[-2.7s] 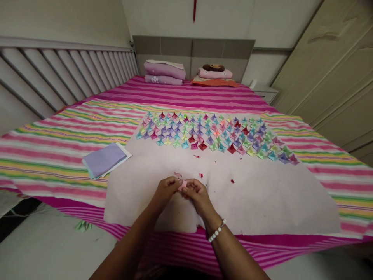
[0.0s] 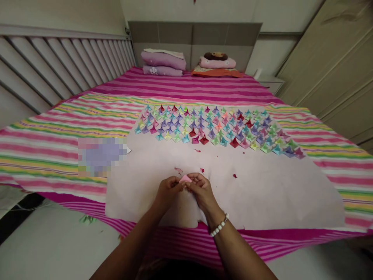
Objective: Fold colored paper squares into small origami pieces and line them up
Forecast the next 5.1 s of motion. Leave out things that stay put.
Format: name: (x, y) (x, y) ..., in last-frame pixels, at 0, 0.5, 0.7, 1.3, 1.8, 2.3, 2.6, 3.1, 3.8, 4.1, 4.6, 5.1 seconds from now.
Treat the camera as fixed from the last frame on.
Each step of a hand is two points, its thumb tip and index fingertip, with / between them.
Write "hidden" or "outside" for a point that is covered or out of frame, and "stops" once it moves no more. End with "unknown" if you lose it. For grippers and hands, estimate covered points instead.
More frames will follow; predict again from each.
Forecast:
left hand: (187, 183)/(186, 186) (189, 185)/(185, 186) (186, 181)/(184, 185) (187, 186)/(188, 189) (186, 183)/(185, 182) (184, 182)/(183, 182) (184, 184)/(184, 183) (186, 183)/(182, 183) (185, 182)/(185, 185) (185, 180)/(184, 185) (187, 180)/(185, 185) (183, 174)/(181, 183)
right hand: (186, 182)/(188, 176) (189, 181)/(191, 171) (191, 178)/(190, 170) (188, 184)/(188, 183) (184, 184)/(184, 183) (186, 184)/(188, 181) (186, 185)/(188, 183) (189, 182)/(187, 175) (185, 182)/(185, 186) (185, 181)/(186, 183) (187, 180)/(187, 184) (189, 179)/(188, 174)

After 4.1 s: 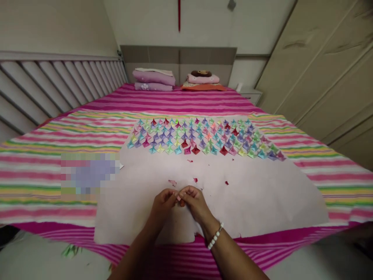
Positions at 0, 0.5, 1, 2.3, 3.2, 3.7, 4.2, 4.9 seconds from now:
small pink origami piece: (178, 196) (179, 196) (176, 193) (178, 181) stops
left hand: (179, 192)/(178, 197) (181, 192)/(179, 198) (177, 187)/(175, 196) (173, 181)/(178, 180) (175, 178)/(177, 180) (172, 177)/(174, 179) stops
right hand: (179, 193)/(180, 195) (181, 193)/(182, 196) (183, 191)/(182, 186) (183, 182)/(182, 177) (179, 180)/(177, 181) (181, 179)/(180, 180) (182, 179)/(180, 180) (185, 177)/(182, 180)

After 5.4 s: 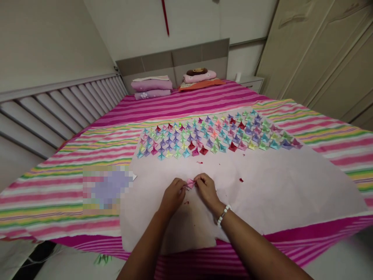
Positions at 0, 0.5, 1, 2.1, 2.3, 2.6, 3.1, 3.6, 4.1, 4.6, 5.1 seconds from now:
small pink origami piece: (190, 184) (179, 174) (152, 159) stops
left hand: (183, 188)/(189, 187) (174, 178)/(177, 179) (150, 161)/(152, 161) (182, 167)/(185, 165) (183, 171)/(186, 168) (135, 179)/(137, 176) (124, 186)/(118, 182) (123, 187)/(119, 183) stops
right hand: (198, 180)/(195, 183) (200, 182)/(195, 175) stops

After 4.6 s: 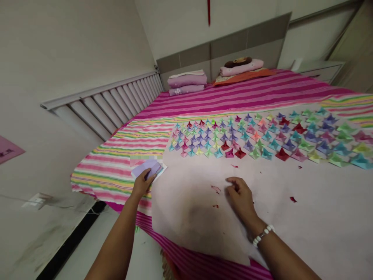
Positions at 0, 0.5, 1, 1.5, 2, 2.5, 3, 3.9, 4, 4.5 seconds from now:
lavender paper square: (147, 169) (147, 169) (148, 168) (147, 168) (122, 155) (175, 175) (205, 206) (216, 233) (213, 227) (199, 201)
left hand: (155, 174)/(152, 169) (154, 174)/(152, 170) (153, 174)/(152, 170) (150, 172)/(149, 174) (115, 163)/(117, 166) (160, 178)/(161, 178) (198, 192)/(201, 190) (219, 217)/(218, 214) (201, 196)/(206, 197) (205, 195)/(209, 189)
right hand: (229, 187)/(227, 180) (230, 187)/(227, 180) (230, 187)/(227, 180) (229, 187)/(227, 180) (229, 186)/(227, 180) (230, 183)/(229, 181) (214, 203)/(212, 182) (227, 203)/(230, 205) (231, 202)/(235, 204) (223, 209)/(222, 202)

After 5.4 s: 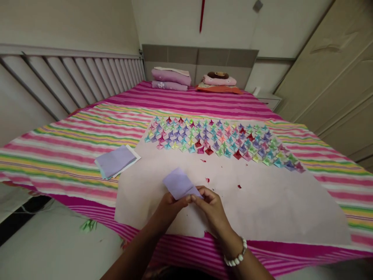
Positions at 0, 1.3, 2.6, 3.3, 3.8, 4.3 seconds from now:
lavender paper square: (182, 187) (194, 194) (194, 199) (195, 199) (195, 205) (194, 205)
left hand: (192, 197)/(194, 195) (190, 200)/(189, 185) (188, 196)/(186, 204) (187, 196)/(183, 206) (187, 200)/(181, 211) (187, 200)/(181, 211)
right hand: (192, 195)/(194, 200) (197, 187)/(192, 185) (201, 185)/(197, 185) (197, 193)/(200, 199) (201, 187)/(200, 199) (200, 189)/(201, 199)

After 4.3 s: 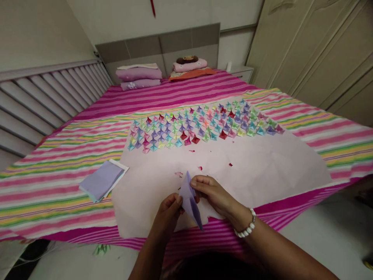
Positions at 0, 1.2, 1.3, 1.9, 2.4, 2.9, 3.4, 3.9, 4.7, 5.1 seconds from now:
lavender paper square: (189, 199) (184, 195) (184, 196) (177, 194) (187, 193) (183, 185) (184, 185) (183, 192) (185, 188) (188, 187)
left hand: (182, 196)/(180, 208) (184, 194)/(181, 182) (184, 194)/(180, 181) (183, 189)/(177, 184) (183, 191)/(181, 181) (183, 192)/(184, 189) (186, 194)/(185, 190) (177, 182)/(180, 187) (185, 189)/(185, 198) (173, 188)/(170, 184)
right hand: (190, 182)/(194, 192) (192, 191)/(182, 190) (192, 191)/(182, 189) (187, 193)/(176, 190) (193, 186)/(188, 183) (191, 181)/(189, 184) (183, 196)/(187, 196) (183, 198)/(186, 201) (186, 194)/(188, 193) (188, 193)/(194, 196)

